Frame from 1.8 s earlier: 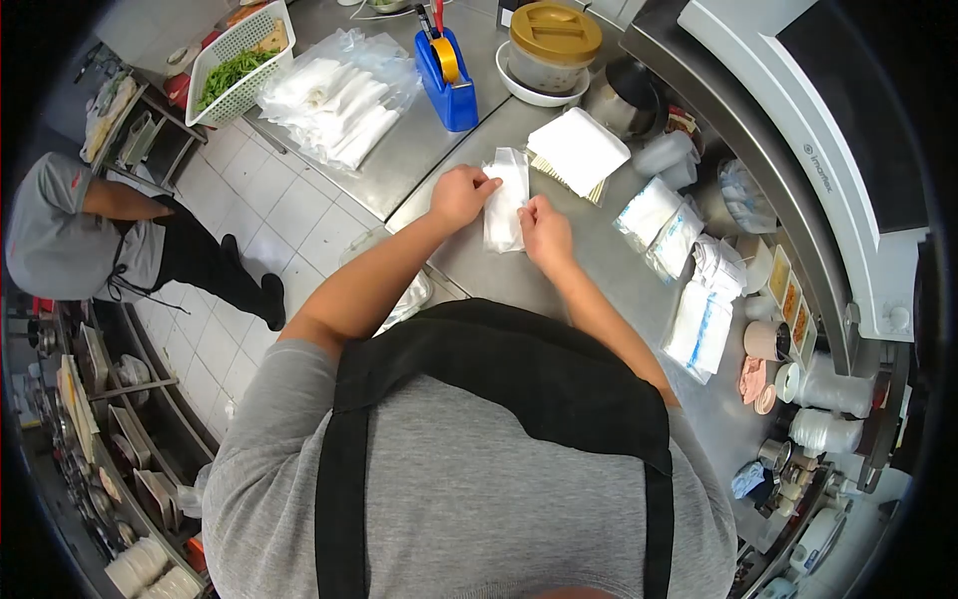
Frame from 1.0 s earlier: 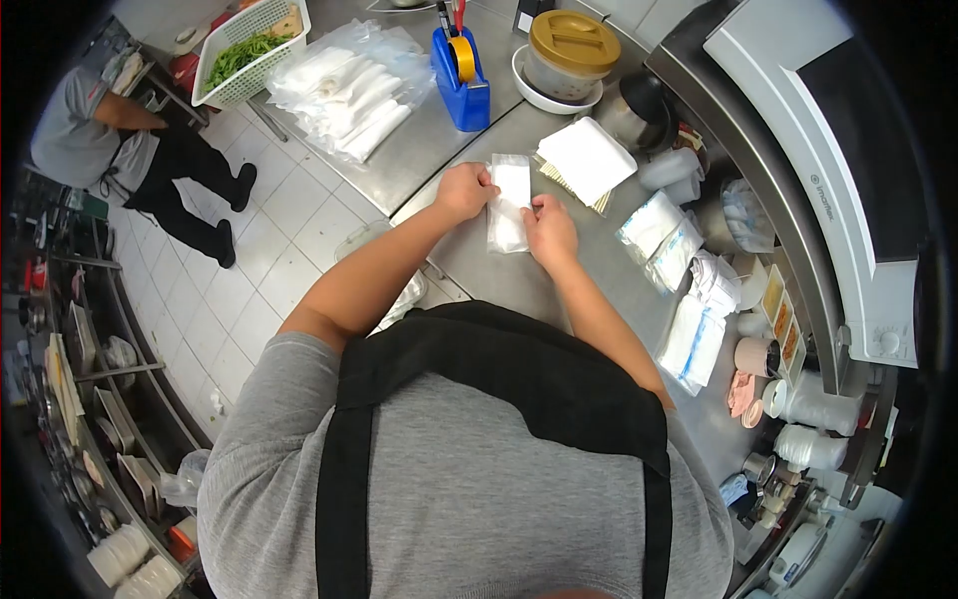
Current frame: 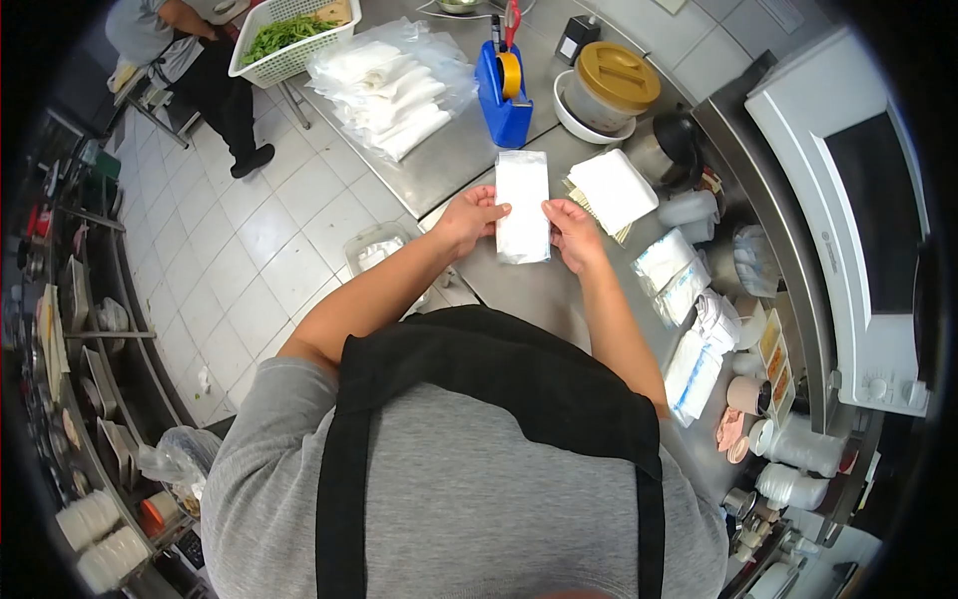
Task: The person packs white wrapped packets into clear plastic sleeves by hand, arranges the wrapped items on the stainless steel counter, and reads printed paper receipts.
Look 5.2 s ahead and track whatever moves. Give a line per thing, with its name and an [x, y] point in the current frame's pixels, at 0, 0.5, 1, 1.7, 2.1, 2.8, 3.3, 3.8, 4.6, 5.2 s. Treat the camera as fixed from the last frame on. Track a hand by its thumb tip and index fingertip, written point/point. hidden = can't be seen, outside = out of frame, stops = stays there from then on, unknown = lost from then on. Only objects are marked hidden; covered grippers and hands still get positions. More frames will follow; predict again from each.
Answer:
white packet in clear plastic sleeve: [522, 207] [397, 173] [395, 173] [404, 165] [455, 162] [505, 171] [491, 219] [582, 286] [669, 263] [670, 263]
pink steel-rimmed mug: [747, 395] [747, 395] [747, 395] [747, 395] [747, 395] [747, 395] [747, 395] [747, 395] [753, 397] [764, 423]
left hand: [509, 206]/[506, 195] [381, 174]/[373, 167] [378, 173]/[373, 167] [387, 170]/[381, 157] [439, 167]/[433, 147] [492, 169]/[487, 152] [482, 165]/[533, 192] [584, 300]/[602, 271] [651, 282]/[670, 268] [658, 292]/[679, 264]
right hand: [544, 205]/[540, 208] [510, 88]/[514, 106] [529, 113]/[525, 118] [499, 168]/[506, 167] [478, 189]/[503, 178] [536, 202]/[545, 191] [543, 245]/[542, 226] [645, 389]/[663, 380] [747, 391]/[777, 408] [758, 425]/[790, 430]

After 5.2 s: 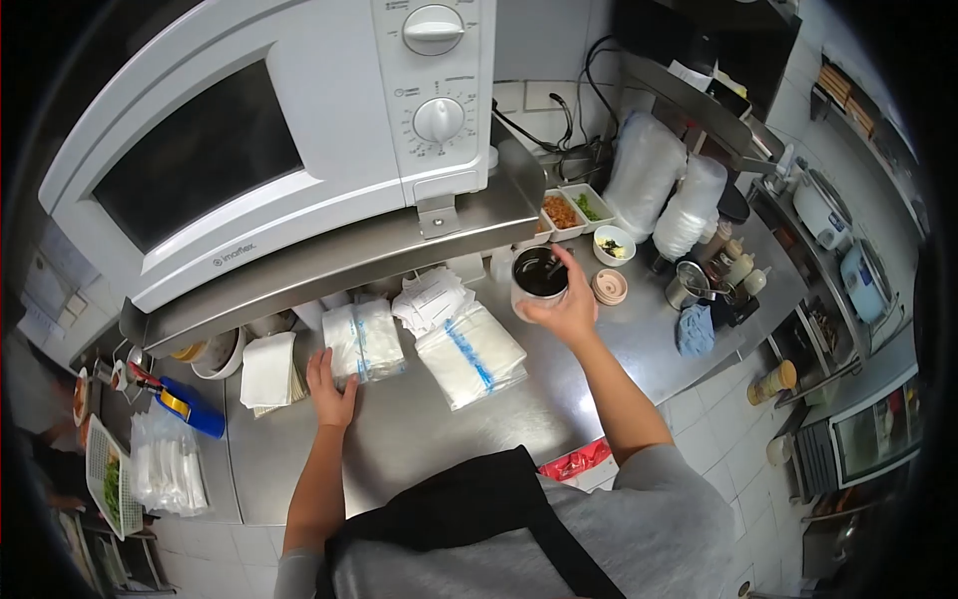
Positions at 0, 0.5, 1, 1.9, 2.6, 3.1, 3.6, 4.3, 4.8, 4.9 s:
pink steel-rimmed mug: [539, 285] [499, 470] outside outside outside outside [539, 387] [522, 278] stops
right hand: [524, 306]/[557, 248] [494, 528]/[482, 421] outside outside unknown

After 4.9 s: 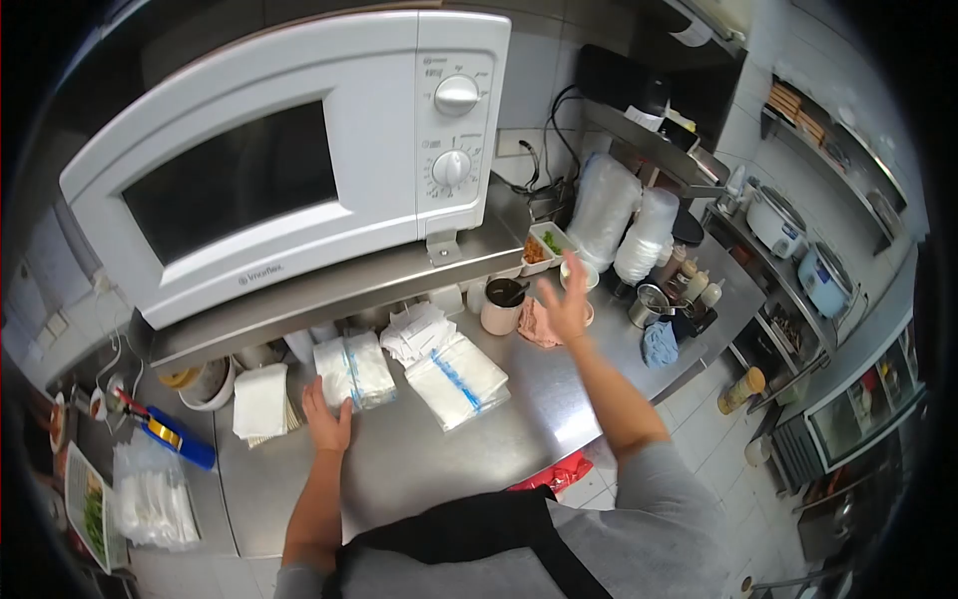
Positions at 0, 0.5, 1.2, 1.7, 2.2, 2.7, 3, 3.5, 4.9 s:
printed paper receipt: [644, 118] [644, 118] [656, 118] [411, 277] [398, 337] [407, 339] stops
white packet in clear plastic sleeve: hidden hidden hidden hidden hidden [130, 506] [127, 501] [121, 527] [239, 505]
left hand: [348, 402]/[319, 379] [350, 469]/[317, 455] [369, 486]/[328, 478] [339, 526]/[298, 507] [219, 551]/[195, 546] [128, 514]/[123, 521] [130, 514]/[128, 519] [125, 514]/[124, 519] [218, 540]/[226, 549]
right hand: [537, 284]/[566, 253] [723, 88]/[724, 83] [668, 138]/[665, 114] [407, 301]/[409, 283] [369, 355]/[385, 322] [304, 467]/[292, 451] [303, 469]/[292, 457] [301, 470]/[292, 457] [261, 505]/[236, 476]

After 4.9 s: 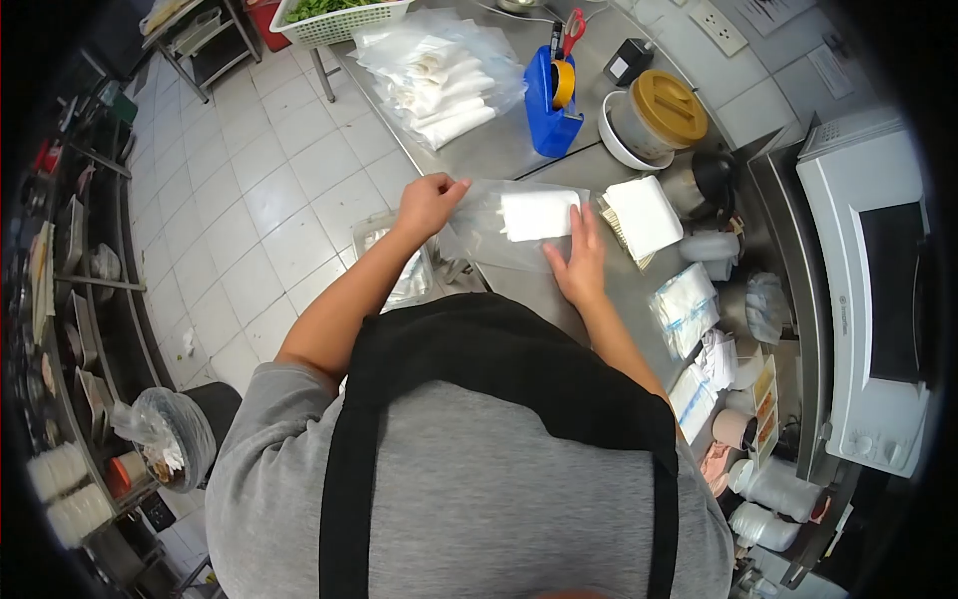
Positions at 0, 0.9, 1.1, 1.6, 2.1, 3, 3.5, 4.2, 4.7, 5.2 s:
white packet in clear plastic sleeve: [536, 216] [536, 214] [537, 214] [534, 216] [533, 216] [542, 195] [573, 185] [552, 249] [557, 251] [562, 251]
left hand: [467, 188]/[452, 196] [480, 205]/[474, 180] [483, 204]/[481, 183] [430, 152]/[413, 132] [407, 195]/[426, 165] [544, 137]/[552, 125] [581, 107]/[574, 100] [461, 251]/[478, 245] [492, 205]/[486, 196] [506, 193]/[503, 176]
right hand: [546, 245]/[573, 208] [542, 250]/[570, 206] [541, 251]/[568, 206] [543, 250]/[567, 206] [542, 248]/[568, 206] [548, 241]/[580, 195] [637, 227]/[640, 221] [574, 312]/[573, 299] [595, 274]/[606, 271] [596, 276]/[614, 268]

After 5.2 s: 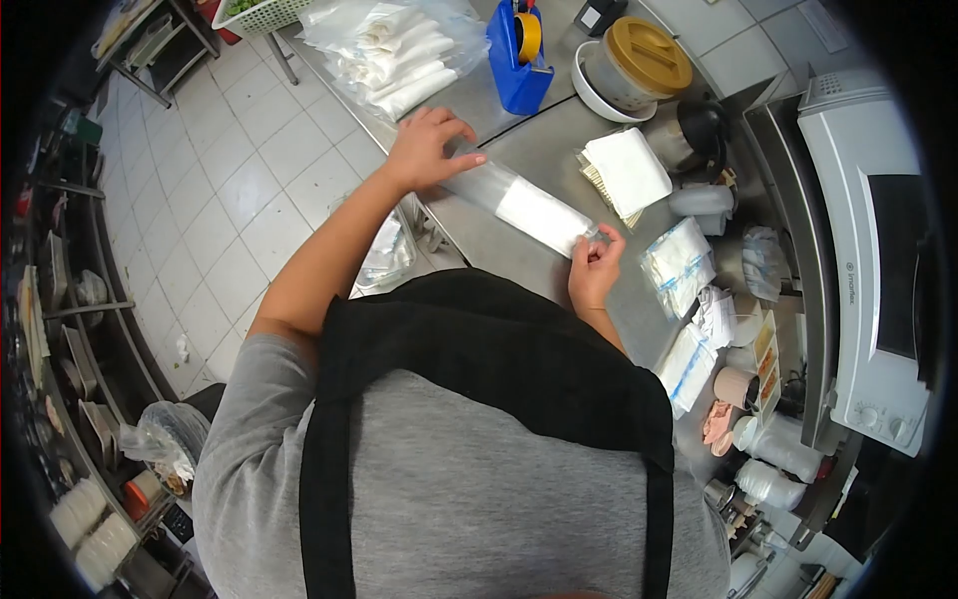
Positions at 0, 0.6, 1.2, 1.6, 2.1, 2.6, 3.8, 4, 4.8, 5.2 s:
white packet in clear plastic sleeve: [540, 216] [540, 214] [540, 215] [540, 215] [542, 215] [516, 176] [541, 170] [540, 177] [535, 180] [537, 170]
left hand: [473, 159]/[468, 141] [453, 141]/[449, 135] [466, 174]/[474, 164] [463, 155]/[473, 146] [514, 190]/[518, 174] [483, 190]/[471, 188] [519, 210]/[532, 205] [515, 214]/[520, 207] [493, 232]/[516, 223] [510, 224]/[518, 199]
right hand: [581, 239]/[599, 229] [582, 239]/[599, 230] [583, 240]/[599, 230] [583, 240]/[597, 232] [584, 241]/[597, 233] [548, 145]/[558, 128] [553, 225]/[545, 212] [573, 222]/[564, 208] [556, 246]/[549, 239] [550, 217]/[555, 197]

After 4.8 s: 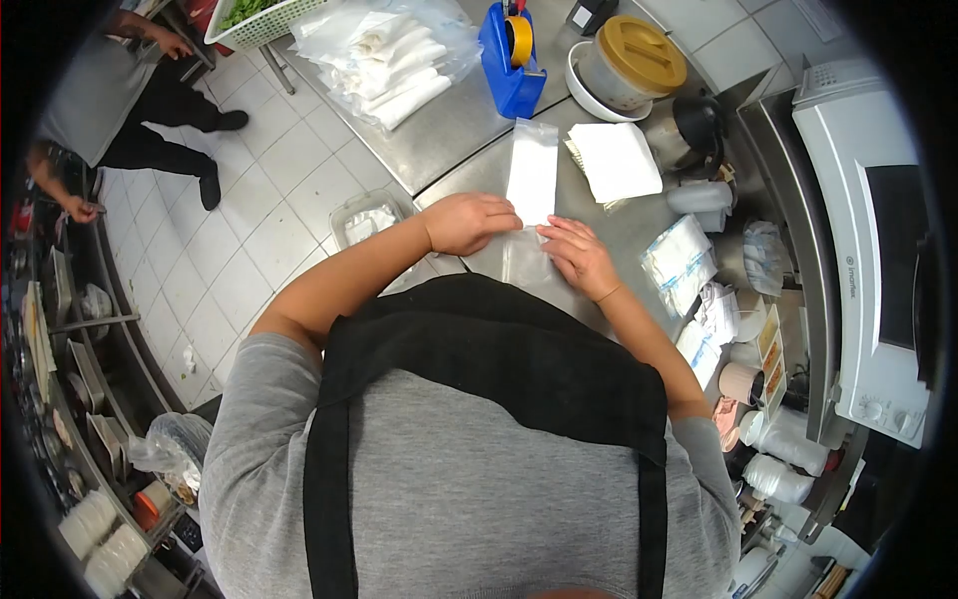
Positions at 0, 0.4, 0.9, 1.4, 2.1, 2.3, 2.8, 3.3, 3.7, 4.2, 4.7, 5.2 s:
white packet in clear plastic sleeve: [531, 184] [533, 174] [532, 182] [532, 182] [537, 178] [535, 180] [536, 184] [533, 180] [534, 180] [534, 177] [507, 165] [477, 147]
left hand: [492, 239]/[515, 228] [508, 229]/[516, 204] [504, 259]/[529, 217] [504, 225]/[517, 218] [513, 224]/[518, 201] [512, 236]/[524, 222] [503, 239]/[520, 225] [513, 227]/[514, 221] [525, 196]/[509, 199] [521, 190]/[506, 193] [501, 156]/[498, 142] [475, 150]/[464, 133]
right hand: [555, 250]/[548, 243] [549, 221]/[553, 200] [547, 252]/[547, 243] [543, 252]/[544, 226] [553, 226]/[554, 221] [552, 249]/[549, 237] [554, 255]/[543, 250] [550, 229]/[554, 224] [548, 194]/[557, 206] [540, 184]/[555, 184] [526, 172]/[537, 156] [505, 137]/[505, 134]

